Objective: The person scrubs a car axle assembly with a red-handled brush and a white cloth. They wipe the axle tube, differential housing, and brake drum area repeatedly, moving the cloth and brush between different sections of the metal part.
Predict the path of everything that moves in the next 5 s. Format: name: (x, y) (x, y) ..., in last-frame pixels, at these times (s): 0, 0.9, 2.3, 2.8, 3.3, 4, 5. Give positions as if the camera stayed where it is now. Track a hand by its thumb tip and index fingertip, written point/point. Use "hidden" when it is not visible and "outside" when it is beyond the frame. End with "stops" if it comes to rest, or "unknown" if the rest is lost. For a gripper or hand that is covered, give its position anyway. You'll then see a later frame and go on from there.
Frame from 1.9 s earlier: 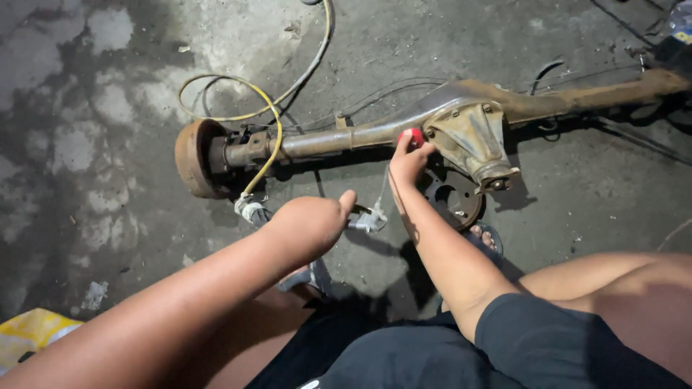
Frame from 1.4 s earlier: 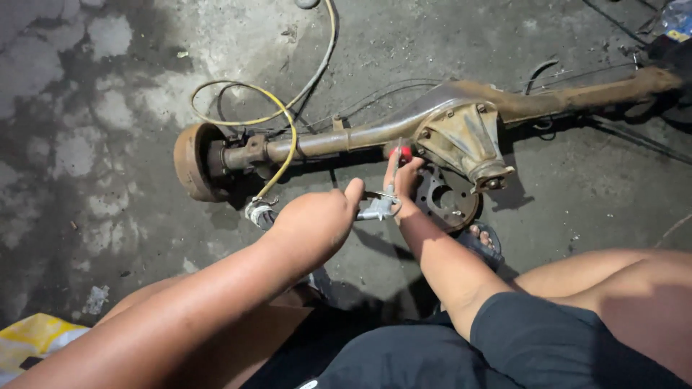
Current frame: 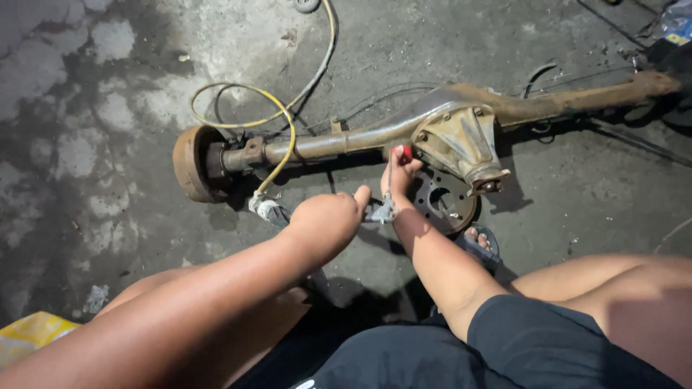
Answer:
red-handled wire brush: (404, 155) (396, 150) (324, 164) (310, 165) (310, 161) (321, 125) (342, 116)
metal air blow gun with yellow hose: (375, 213) (345, 205) (262, 183) (255, 164) (235, 163) (228, 145) (254, 144)
left hand: (341, 212)/(352, 201) (310, 208)/(317, 195) (218, 192)/(238, 164) (216, 177)/(231, 144) (211, 194)/(205, 157) (183, 172)/(195, 159) (204, 168)/(219, 153)
right hand: (400, 150)/(407, 160) (391, 147)/(403, 156) (326, 170)/(325, 159) (313, 166)/(314, 168) (309, 173)/(299, 148) (305, 131)/(322, 120) (325, 120)/(347, 114)

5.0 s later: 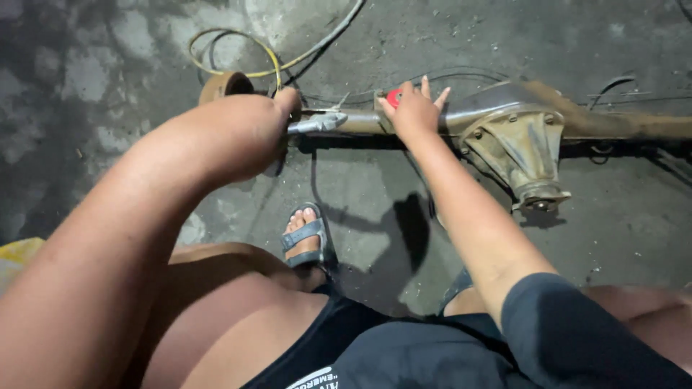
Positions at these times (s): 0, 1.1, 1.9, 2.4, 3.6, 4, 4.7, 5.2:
red-handled wire brush: (397, 98) (594, 97) (565, 84) (569, 83) (570, 98) (516, 121) (495, 132) (494, 134)
metal air blow gun with yellow hose: (320, 123) (392, 159) (469, 186) (492, 178) (492, 217) (491, 220) (466, 213) (469, 211)
left hand: (260, 143)/(278, 127) (357, 168)/(362, 151) (444, 208)/(446, 174) (467, 197)/(465, 171) (458, 221)/(462, 208) (455, 223)/(459, 211) (444, 228)/(436, 197) (444, 228)/(440, 199)
right hand: (378, 100)/(401, 97) (576, 100)/(611, 99) (552, 78)/(558, 91) (561, 73)/(571, 88) (560, 102)/(572, 85) (506, 139)/(520, 107) (503, 147)/(503, 119) (506, 147)/(499, 120)

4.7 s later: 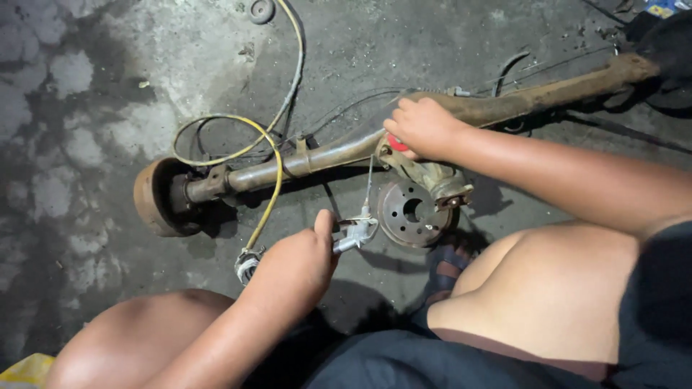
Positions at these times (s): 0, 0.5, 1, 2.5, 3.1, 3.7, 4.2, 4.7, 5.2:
red-handled wire brush: (397, 143) (396, 145) (400, 143) (458, 149) (420, 124) (406, 141) (418, 172) (418, 144) (419, 142)
metal air blow gun with yellow hose: (355, 234) (355, 233) (346, 234) (371, 241) (368, 242) (366, 245) (355, 244) (368, 245) (402, 270)
left hand: (336, 255)/(325, 227) (334, 255)/(326, 229) (323, 258)/(316, 238) (349, 265)/(343, 241) (346, 265)/(338, 240) (342, 271)/(335, 245) (333, 270)/(325, 242) (344, 263)/(339, 247) (357, 283)/(369, 266)
right hand: (411, 153)/(398, 130) (413, 153)/(395, 132) (407, 160)/(407, 133) (452, 164)/(472, 149) (414, 144)/(426, 111) (408, 157)/(418, 130) (410, 168)/(417, 137) (417, 166)/(420, 136) (420, 164)/(424, 138)

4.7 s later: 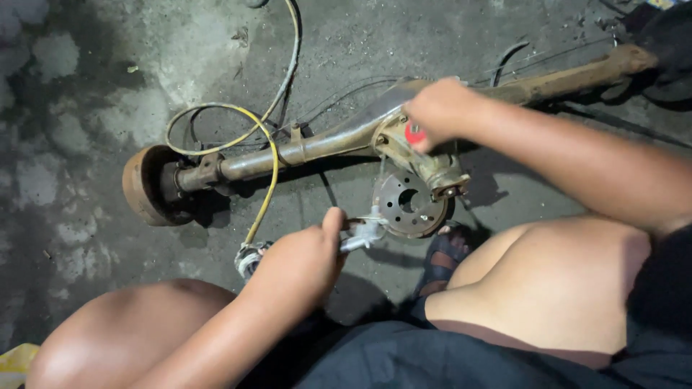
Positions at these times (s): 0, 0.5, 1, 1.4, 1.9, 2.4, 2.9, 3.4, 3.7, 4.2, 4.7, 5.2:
red-handled wire brush: (415, 133) (417, 131) (415, 160) (415, 146) (410, 133) (388, 130) (392, 144) (402, 152) (409, 144) (415, 136) (466, 153) (460, 194)
metal air blow gun with yellow hose: (363, 234) (397, 260) (369, 236) (374, 244) (368, 241) (318, 238) (336, 259) (322, 248) (337, 257) (369, 239) (374, 252) (390, 277)
left hand: (339, 252)/(334, 237) (351, 273)/(364, 256) (345, 257)/(337, 226) (352, 261)/(345, 228) (341, 259)/(336, 226) (301, 265)/(293, 235) (312, 285)/(307, 253) (294, 275)/(297, 239) (300, 276)/(297, 252) (323, 247)/(330, 237) (329, 254)/(334, 227) (350, 277)/(360, 243)
right hand: (414, 156)/(418, 125) (417, 154)/(422, 128) (409, 154)/(410, 125) (418, 167)/(415, 134) (412, 154)/(416, 120) (379, 149)/(403, 120) (392, 163)/(400, 129) (404, 172)/(397, 131) (406, 163)/(412, 125) (403, 154)/(427, 124) (448, 161)/(481, 147) (444, 197)/(473, 196)

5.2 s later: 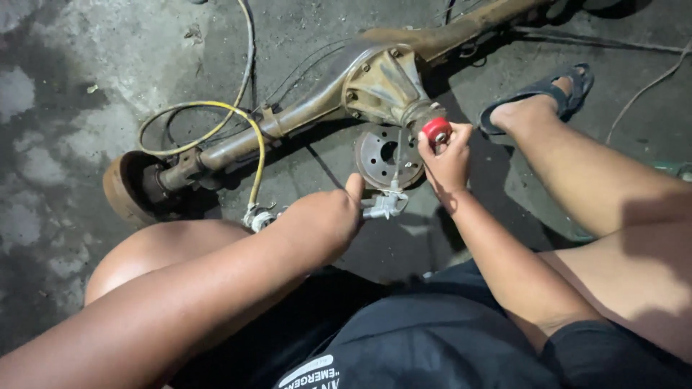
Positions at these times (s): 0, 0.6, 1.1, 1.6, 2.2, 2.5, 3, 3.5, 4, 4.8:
red-handled wire brush: (435, 130) (433, 129) (427, 144) (435, 130) (418, 140) (418, 144) (426, 144) (438, 143) (421, 150) (426, 147)
metal air blow gun with yellow hose: (383, 206) (374, 223) (386, 224) (392, 224) (373, 217) (366, 209) (372, 212) (372, 214) (369, 213) (378, 227)
left hand: (345, 215)/(348, 183) (336, 237)/(339, 195) (350, 234)/(350, 203) (350, 231)/(358, 195) (340, 233)/(340, 200) (333, 234)/(333, 197) (342, 233)/(344, 195) (343, 231)/(344, 197) (340, 231)/(340, 192) (346, 238)/(344, 206)
right hand: (420, 136)/(447, 129) (416, 137)/(446, 126) (415, 149)/(440, 141) (415, 136)/(441, 128) (401, 148)/(432, 132) (405, 155)/(433, 138) (413, 151)/(438, 138) (431, 144)/(448, 145) (413, 152)/(429, 154) (419, 144)/(433, 149)

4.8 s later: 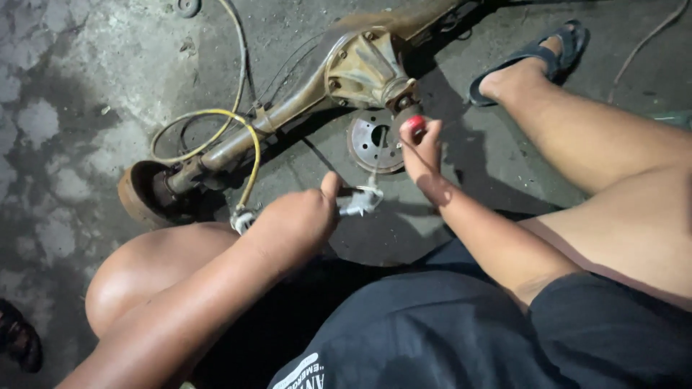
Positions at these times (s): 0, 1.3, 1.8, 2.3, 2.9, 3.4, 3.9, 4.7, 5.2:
red-handled wire brush: (414, 124) (419, 121) (424, 114) (430, 96) (436, 87) (431, 77) (397, 89) (402, 81) (387, 82)
metal air blow gun with yellow hose: (359, 202) (373, 188) (369, 180) (364, 178) (361, 175) (358, 165) (356, 169) (355, 168) (345, 162)
left hand: (328, 214)/(325, 185) (335, 193)/(341, 166) (333, 186)/(336, 161) (331, 188)/(332, 162) (329, 189)/(329, 159) (316, 184)/(322, 166) (303, 195)/(317, 176) (316, 185)/(317, 173) (304, 183)/(309, 166)
right hand: (405, 122)/(422, 125) (410, 122)/(425, 124) (415, 116)/(433, 120) (423, 100)/(437, 98) (435, 76)/(438, 81) (419, 72)/(430, 69) (378, 99)/(401, 81) (381, 95)/(404, 75) (372, 92)/(415, 84)

